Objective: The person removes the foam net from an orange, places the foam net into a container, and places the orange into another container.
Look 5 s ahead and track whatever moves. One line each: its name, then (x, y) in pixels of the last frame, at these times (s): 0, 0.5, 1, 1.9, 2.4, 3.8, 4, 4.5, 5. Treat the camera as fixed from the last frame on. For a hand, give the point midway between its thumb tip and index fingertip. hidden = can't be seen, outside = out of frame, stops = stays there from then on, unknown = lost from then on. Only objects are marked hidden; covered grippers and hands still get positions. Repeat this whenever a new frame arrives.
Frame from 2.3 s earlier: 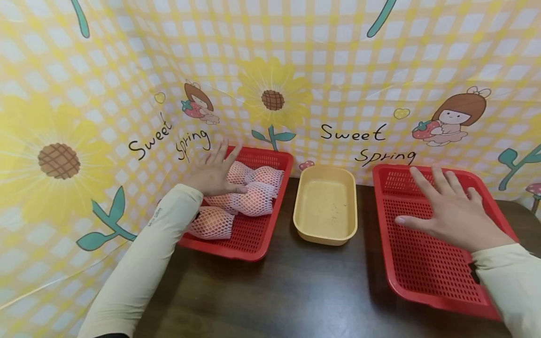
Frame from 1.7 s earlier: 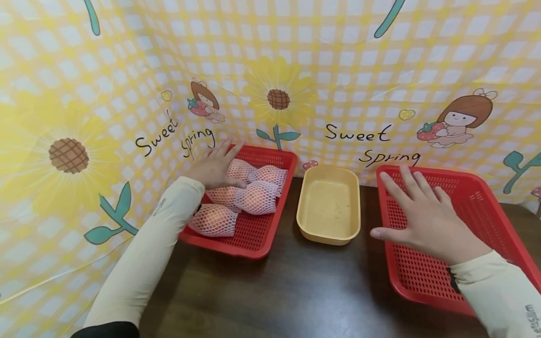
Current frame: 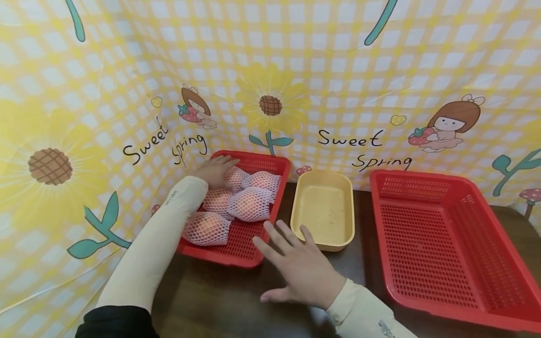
orange: (237, 178) (237, 178) (237, 178) (240, 176) (236, 167) (243, 161) (246, 165) (256, 174) (261, 182)
white foam net: (238, 178) (238, 178) (238, 178) (242, 176) (238, 168) (247, 162) (249, 166) (259, 175) (265, 183)
left hand: (230, 175) (230, 175) (229, 176) (231, 175) (227, 165) (237, 160) (241, 163) (248, 171) (253, 177)
right hand: (248, 265) (237, 284) (236, 285) unknown

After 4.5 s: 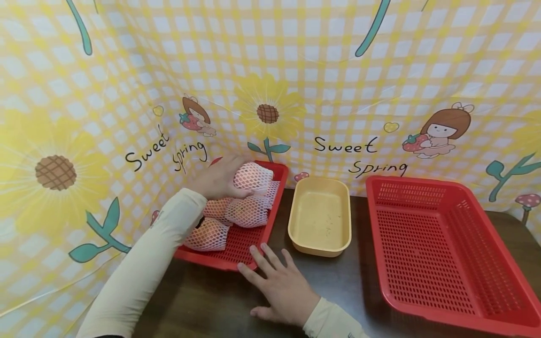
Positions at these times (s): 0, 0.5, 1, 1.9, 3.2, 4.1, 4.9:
orange: (249, 178) (254, 185) (261, 192) (277, 226) (305, 281) (310, 301) (303, 299)
white foam net: (253, 179) (258, 186) (265, 193) (281, 227) (309, 282) (312, 302) (303, 300)
left hand: (246, 176) (251, 182) (257, 190) (273, 225) (299, 277) (305, 297) (298, 294)
right hand: (236, 286) (242, 291) (262, 292) (302, 302) (321, 310) (311, 314) (299, 317)

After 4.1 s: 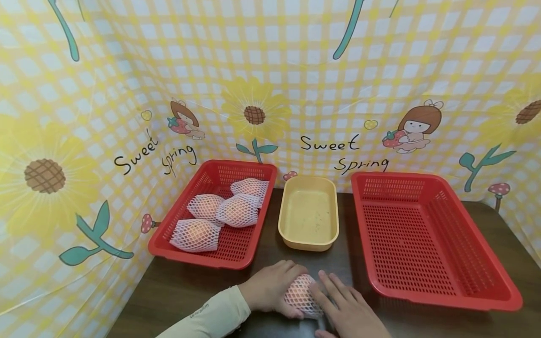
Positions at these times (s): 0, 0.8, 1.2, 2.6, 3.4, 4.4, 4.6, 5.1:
orange: (301, 294) (294, 292) (296, 291) (296, 290) (299, 289) (321, 280) (322, 277) (334, 266)
white foam net: (303, 295) (294, 293) (294, 292) (296, 291) (296, 292) (290, 296) (290, 297) (295, 299)
left hand: (296, 290) (289, 287) (274, 280) stops
right hand: (301, 305) (290, 309) (290, 308) (301, 299) (293, 293) (308, 279) (310, 275) (319, 261)

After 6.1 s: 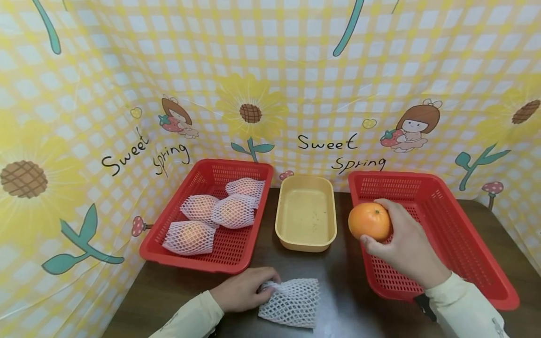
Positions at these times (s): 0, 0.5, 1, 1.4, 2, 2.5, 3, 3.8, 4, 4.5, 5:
orange: (369, 223) (388, 201) (390, 189) (381, 192) (373, 196) (369, 200) (369, 200) (370, 202) stops
white foam net: (290, 302) (289, 302) (290, 303) (290, 303) (290, 305) (291, 305) (293, 304) (301, 303) (303, 305) (305, 304) (303, 287)
left hand: (269, 286) (269, 288) (269, 288) (269, 289) (269, 290) (270, 291) (274, 291) (278, 288) (280, 289) (282, 288) (275, 271)
right hand: (356, 218) (375, 198) (378, 187) (369, 192) (362, 196) (358, 201) (358, 201) (360, 195) (360, 193) (347, 188) (324, 208)

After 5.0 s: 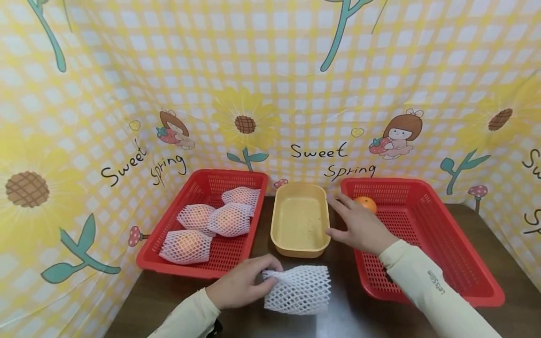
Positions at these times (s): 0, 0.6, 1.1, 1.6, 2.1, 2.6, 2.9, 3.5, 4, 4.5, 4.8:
white foam net: (298, 289) (290, 228) (298, 204) (309, 186) (306, 185) (295, 203) (294, 209) stops
left hand: (271, 275) (259, 227) (267, 204) (282, 183) (282, 187) (279, 204) (286, 218) (287, 213) (296, 189) (278, 162) (264, 165)
right hand: (317, 213) (298, 238) (294, 258) (297, 262) stops

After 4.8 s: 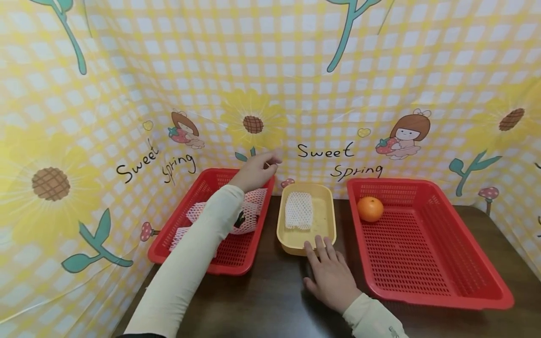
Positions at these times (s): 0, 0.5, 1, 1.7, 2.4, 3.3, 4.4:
orange wrapped in white foam net: (248, 196) (248, 196) (248, 196) (252, 195) (253, 196) (249, 190) (248, 182)
left hand: (271, 164) (247, 174) (233, 188) (242, 194) (246, 198) (241, 186) (241, 177)
right hand: (295, 259) (269, 266) (243, 279) (236, 284) (236, 284) unknown

